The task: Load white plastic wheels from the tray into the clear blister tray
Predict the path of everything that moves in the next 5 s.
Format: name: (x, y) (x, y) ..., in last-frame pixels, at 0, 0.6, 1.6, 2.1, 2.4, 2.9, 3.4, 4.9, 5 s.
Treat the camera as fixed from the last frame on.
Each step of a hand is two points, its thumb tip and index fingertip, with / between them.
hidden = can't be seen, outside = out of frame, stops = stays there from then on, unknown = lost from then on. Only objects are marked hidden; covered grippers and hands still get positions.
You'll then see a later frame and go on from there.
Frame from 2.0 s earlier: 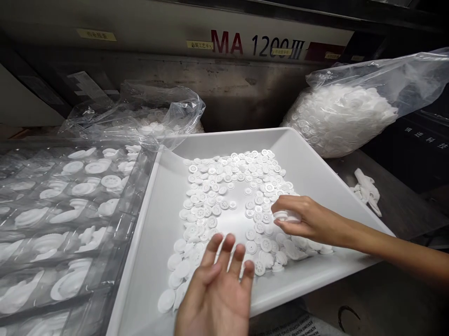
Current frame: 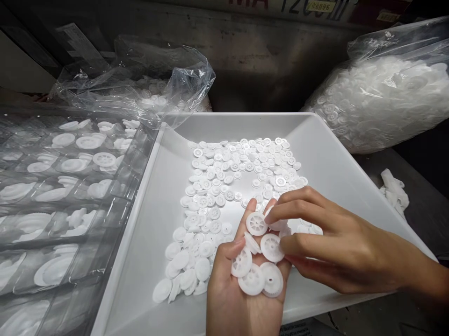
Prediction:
handful of white plastic wheels: (260, 256) (266, 256) (268, 263) (277, 274) (266, 270) (271, 270) (274, 271) (264, 264) (264, 263)
left hand: (247, 229)/(250, 202) (265, 231)/(258, 202) (260, 242)/(252, 200) (276, 246)/(274, 204) (260, 239)/(249, 199) (258, 240)/(272, 200) (250, 238)/(279, 205) (238, 238)/(261, 202) (239, 238)/(262, 201)
right hand: (289, 254)/(289, 261) (284, 236)/(272, 221) (306, 243)/(291, 231) (291, 235)/(298, 229) (327, 209)/(331, 227) (311, 240)/(304, 240) (300, 231)/(302, 252) (313, 248)/(304, 257) (307, 247)/(288, 243)

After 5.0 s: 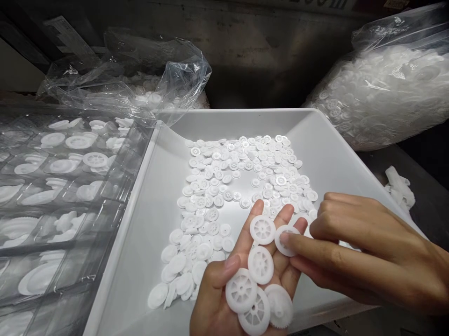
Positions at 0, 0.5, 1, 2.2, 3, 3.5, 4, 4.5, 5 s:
handful of white plastic wheels: (262, 273) (263, 271) (264, 271) (267, 265) (269, 275) (275, 283) (276, 268) (277, 260) (278, 253)
left hand: (234, 245)/(261, 203) (232, 244)/(260, 203) (241, 242)/(264, 205) (245, 225)/(256, 204) (242, 226)/(255, 203) (251, 228)/(278, 208) (236, 232)/(268, 203) (232, 230)/(261, 206) (250, 232)/(267, 209)
right hand: (310, 255)/(289, 250) (315, 257)/(316, 272) (314, 290)/(277, 283) (282, 238)/(267, 206) (318, 187)/(323, 195) (287, 265)/(298, 300) (283, 262)/(274, 248) (288, 324)/(274, 313) (301, 283)/(275, 268)

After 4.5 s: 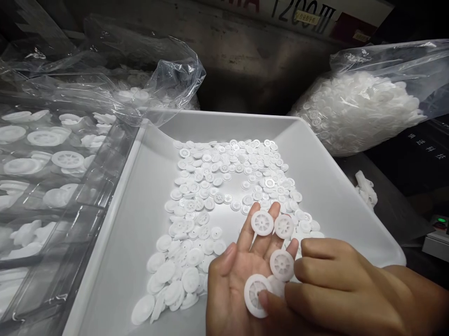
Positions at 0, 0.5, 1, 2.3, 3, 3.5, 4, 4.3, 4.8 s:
handful of white plastic wheels: (271, 259) (272, 253) (267, 254) (266, 254) (264, 244) (269, 245) (267, 241) (266, 242) (263, 242)
left hand: (228, 233)/(253, 209) (246, 234)/(259, 211) (238, 231)/(260, 207) (246, 230)/(269, 203) (239, 228)/(252, 202) (241, 231)/(254, 204) (255, 242)/(254, 207) (254, 239)/(252, 206) (248, 237)/(246, 205)
right hand: (287, 317)/(271, 309) (298, 276)/(272, 266) (288, 297)/(280, 288) (272, 260)/(265, 253) (309, 305)/(285, 310) (315, 311)/(279, 311) (287, 257)/(273, 248) (283, 239)/(279, 219) (298, 270)/(284, 264)

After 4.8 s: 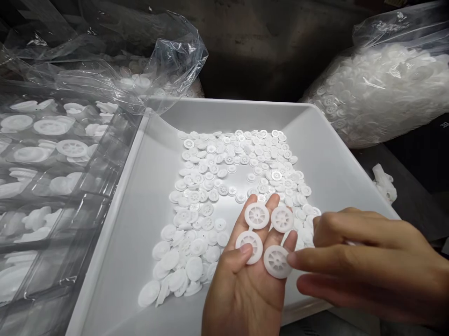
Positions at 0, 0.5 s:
handful of white plastic wheels: (267, 236) (259, 231)
right hand: (304, 269)/(288, 262) (319, 260)/(311, 286)

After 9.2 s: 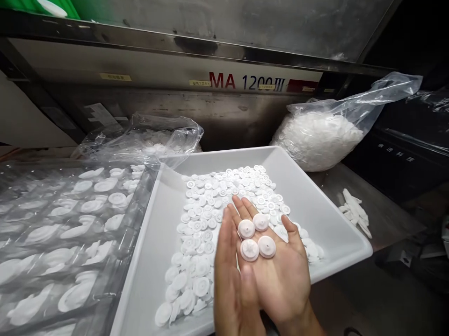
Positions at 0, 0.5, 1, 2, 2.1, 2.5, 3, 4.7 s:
handful of white plastic wheels: (255, 237) (261, 240) (260, 240) (261, 239) (262, 238) (264, 237) stops
left hand: (243, 252)/(227, 217) (250, 253)/(211, 228) (240, 260)/(215, 233) (238, 254)/(227, 223) (237, 253)/(228, 222) (237, 246)/(232, 217) unknown
right hand: (279, 215)/(241, 192) (288, 215)/(260, 198) (274, 216)/(251, 200) (282, 216)/(259, 200) (283, 216)/(260, 200) (288, 217)/(265, 199) (288, 218)/(265, 197) (286, 219)/(263, 201)

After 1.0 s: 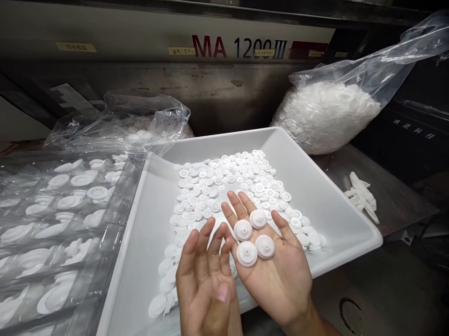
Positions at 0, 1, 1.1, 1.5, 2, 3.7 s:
left hand: (225, 267)/(195, 235) (224, 259)/(213, 221) (222, 258)/(214, 220) (223, 250)/(218, 213) unknown
right hand: (270, 208)/(243, 192) (280, 208)/(252, 191) (281, 208)/(253, 190) (287, 209)/(259, 190) (286, 210)/(260, 188) (284, 211)/(257, 192)

